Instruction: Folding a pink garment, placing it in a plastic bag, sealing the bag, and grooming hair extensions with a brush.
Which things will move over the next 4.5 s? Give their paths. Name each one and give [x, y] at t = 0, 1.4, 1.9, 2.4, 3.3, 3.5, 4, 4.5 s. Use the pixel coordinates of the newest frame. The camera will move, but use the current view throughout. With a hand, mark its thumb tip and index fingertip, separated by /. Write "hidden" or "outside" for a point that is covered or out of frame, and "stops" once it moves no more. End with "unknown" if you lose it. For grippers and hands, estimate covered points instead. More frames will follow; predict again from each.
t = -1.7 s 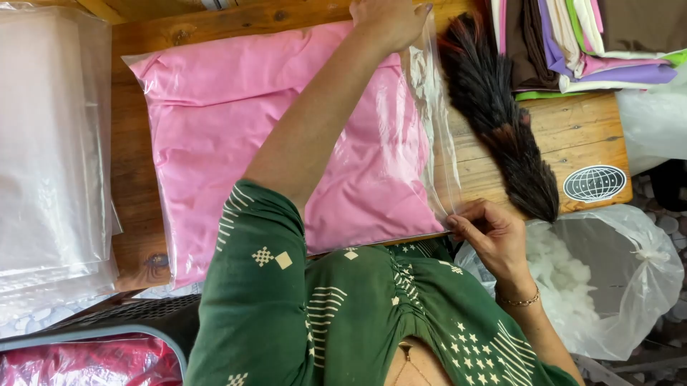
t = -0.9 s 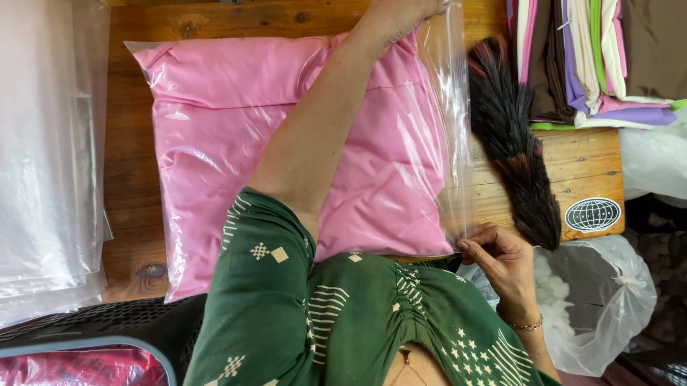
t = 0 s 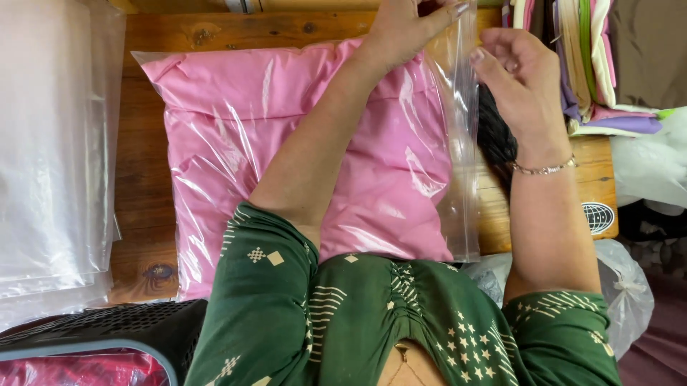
right hand: [471, 56]/[480, 39] [455, 41]/[462, 46] [464, 45]/[475, 50] [448, 70]/[454, 63] [449, 48]/[459, 50] [449, 52]/[460, 52] [452, 58]/[455, 42] [452, 50]/[458, 43]

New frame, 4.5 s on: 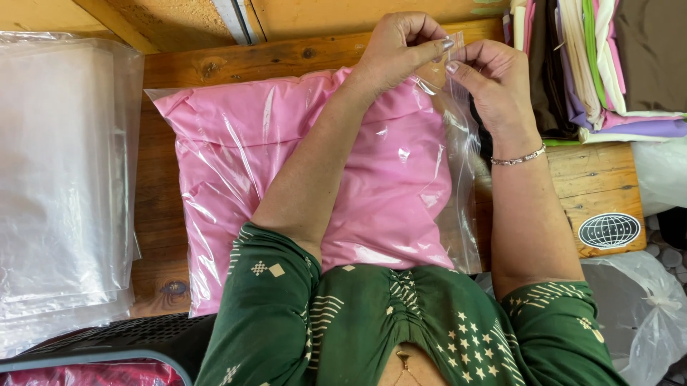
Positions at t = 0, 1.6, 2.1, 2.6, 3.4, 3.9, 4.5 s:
clear zip bag with pink garment: [318, 177] [321, 178] [319, 180] [301, 227] [308, 234] [305, 235] [302, 235]
right hand: [445, 66]/[449, 60] [433, 64]/[437, 73] [441, 85]/[449, 98] [392, 103]/[382, 107] [397, 134]/[397, 134] [392, 144]/[399, 142] [401, 148]/[420, 144]

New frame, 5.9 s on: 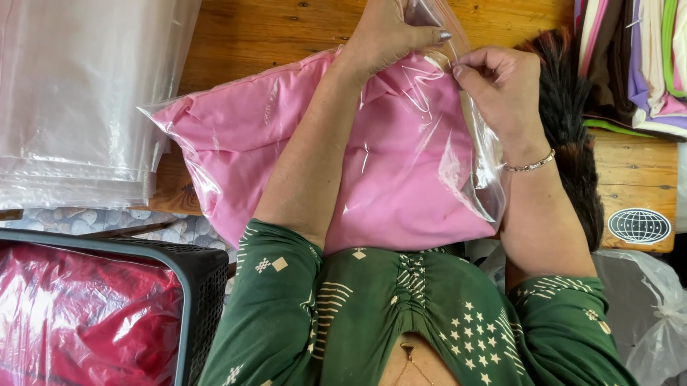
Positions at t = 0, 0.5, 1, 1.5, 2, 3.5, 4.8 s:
left hand: [446, 34]/[429, 20] [452, 38]/[437, 39] [450, 41]/[430, 44] [458, 52]/[444, 52] [455, 34]/[446, 46] [462, 38]/[440, 39] [471, 38]/[465, 44]
right hand: [453, 68]/[453, 64] [450, 61]/[460, 55] [452, 62]/[458, 56] [452, 62]/[463, 62] [457, 76]/[461, 75] [459, 64]/[465, 69] [462, 52]/[460, 58]

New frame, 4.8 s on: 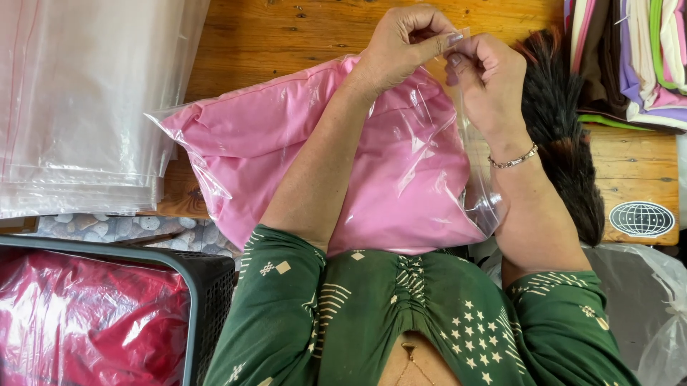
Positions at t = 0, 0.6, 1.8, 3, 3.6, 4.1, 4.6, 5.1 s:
clear zip bag with pink garment: [335, 161] [335, 161] [333, 163] [332, 152] [331, 130] [323, 125] stops
left hand: [459, 40]/[454, 45] [457, 44]/[451, 45] [449, 56]/[441, 45] [414, 33]/[414, 11] unknown
right hand: [452, 54]/[450, 59] [453, 51]/[453, 55] [440, 71]/[449, 79] [454, 90]/[460, 102] [471, 113]/[484, 121] [456, 102]/[472, 108] [458, 76]/[458, 80] [439, 62]/[442, 63]

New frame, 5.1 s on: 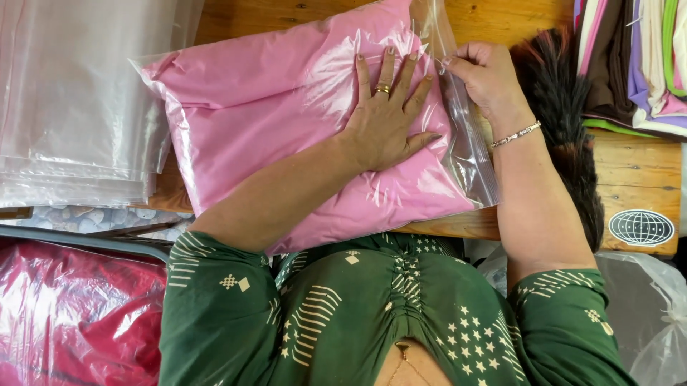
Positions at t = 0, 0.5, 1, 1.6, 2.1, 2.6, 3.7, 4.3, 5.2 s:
clear zip bag with pink garment: [316, 123] [319, 127] [337, 129] [330, 102] stops
left hand: [442, 134]/[432, 76] [439, 135]/[431, 77] [445, 181]/[428, 109] [352, 194]/[373, 133] [460, 90]/[456, 79] [502, 134]/[475, 114] [477, 98]/[473, 98] [465, 109]/[471, 84] [470, 114]/[473, 87]
right hand: [442, 64]/[445, 66] [446, 77]/[448, 83] [475, 68]/[478, 78] [478, 86]/[480, 101] [469, 77]/[475, 91] [467, 67]/[476, 83] [479, 112]/[476, 122] [458, 184]/[488, 152] [461, 214]/[464, 219]

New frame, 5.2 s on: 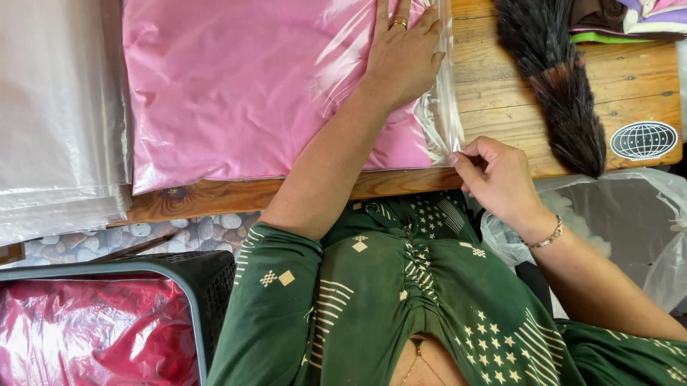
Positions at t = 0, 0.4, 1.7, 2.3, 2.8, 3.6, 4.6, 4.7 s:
left hand: [445, 49]/[443, 19] [451, 61]/[442, 20] [453, 65]/[441, 20] [453, 66]/[442, 19] [454, 66]/[440, 20] [454, 65]/[441, 20] [464, 47]/[449, 16] [461, 41]/[450, 10]
right hand: [454, 160]/[457, 165] [449, 162]/[459, 164] [454, 124]/[448, 93] [451, 126]/[445, 95] [444, 137]/[450, 118] [456, 162]/[445, 138] [471, 144]/[464, 135] [482, 99]/[475, 86]

